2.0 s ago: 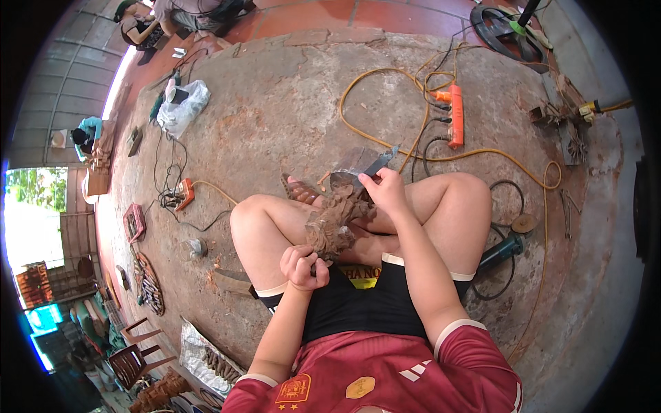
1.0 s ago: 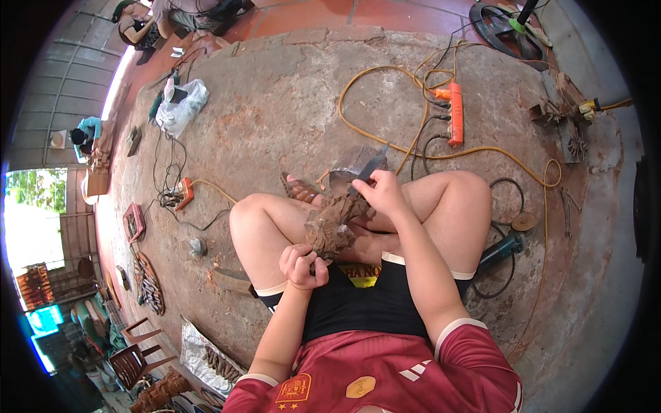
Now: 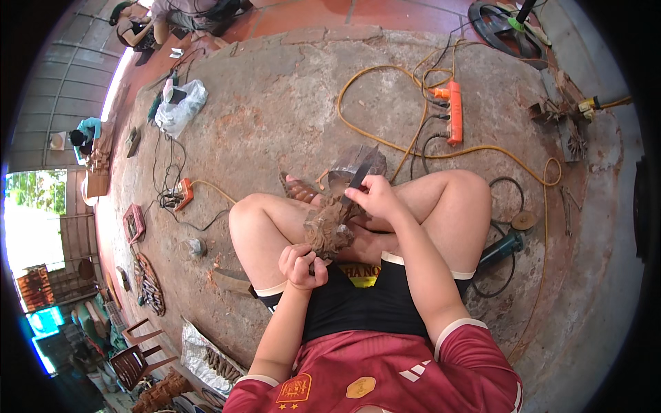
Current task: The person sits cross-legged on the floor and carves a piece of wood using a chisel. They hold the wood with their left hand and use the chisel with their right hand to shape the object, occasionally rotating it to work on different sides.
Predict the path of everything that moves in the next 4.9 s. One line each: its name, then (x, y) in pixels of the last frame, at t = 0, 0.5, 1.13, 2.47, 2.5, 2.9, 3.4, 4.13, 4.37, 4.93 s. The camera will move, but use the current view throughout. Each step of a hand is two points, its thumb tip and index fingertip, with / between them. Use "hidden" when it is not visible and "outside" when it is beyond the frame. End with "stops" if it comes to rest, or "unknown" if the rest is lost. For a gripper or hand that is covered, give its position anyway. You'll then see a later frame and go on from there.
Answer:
flat steel carving blade: (360, 172) (362, 174) (365, 173) (363, 169) (364, 169) (361, 172) (365, 172) (368, 167) (353, 179) (346, 177)

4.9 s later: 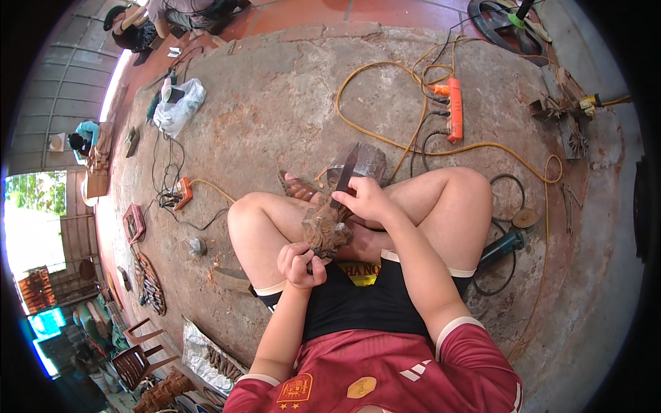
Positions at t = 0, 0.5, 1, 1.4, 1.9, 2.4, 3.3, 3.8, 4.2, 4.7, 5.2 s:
carved wooden statue: (335, 208) (336, 206) (336, 206) (337, 205) (336, 206) (337, 204) (331, 202) (329, 203) (335, 196) (329, 194) (331, 192)
flat steel carving blade: (346, 174) (352, 166) (354, 173) (364, 169) (357, 171) (375, 160) (425, 159) (421, 183) (418, 183) (414, 162) (382, 158)
left hand: (315, 256)/(311, 255) (315, 256)/(311, 255) (315, 256)/(310, 255) (315, 255)/(310, 255) (315, 255)/(310, 255) (315, 255)/(310, 254) (327, 220)/(320, 225) (332, 212)/(323, 218) (332, 200)/(323, 205) (310, 214)/(305, 217) (293, 227)/(292, 223)
right hand: (337, 192)/(346, 191) (341, 186)/(351, 184) (344, 189)/(352, 191) (349, 184)/(357, 186) (346, 189)/(352, 190) (358, 173)/(366, 176) (396, 160)/(399, 171) (397, 185)/(399, 193) (392, 191)/(394, 198) (398, 163)/(400, 172) (367, 163)/(375, 172)

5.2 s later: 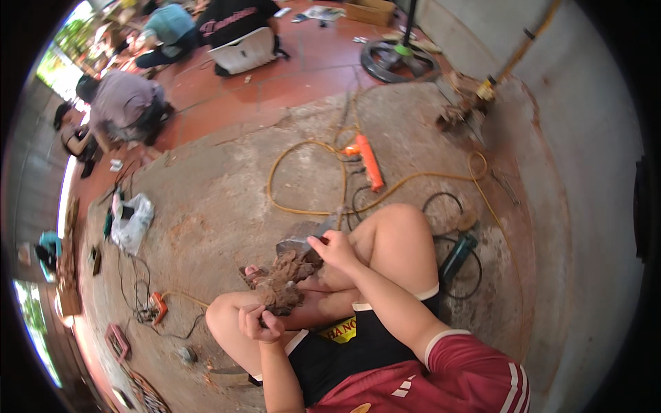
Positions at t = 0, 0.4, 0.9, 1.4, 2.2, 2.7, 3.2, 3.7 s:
carved wooden statue: (286, 274) (286, 271) (278, 258) (261, 258) (258, 258) (258, 253) (261, 251) (263, 249)
flat steel carving blade: (320, 230) (320, 228) (330, 201) (307, 214) (308, 212) (307, 208) (284, 226) (291, 227)
left hand: (265, 312)/(263, 309) (253, 301)/(249, 297) (230, 270)/(230, 267) (211, 265)/(214, 257) (209, 272)/(210, 260) (232, 278)/(227, 261) (231, 274)/(225, 257) (230, 274)/(225, 256)
right hand: (308, 239)/(319, 245) (306, 237)/(317, 244) (314, 209)/(321, 215) (294, 229)/(299, 233) (296, 223)/(297, 225) (292, 218)/(292, 223) (267, 240)/(268, 244) (273, 233)/(276, 243)

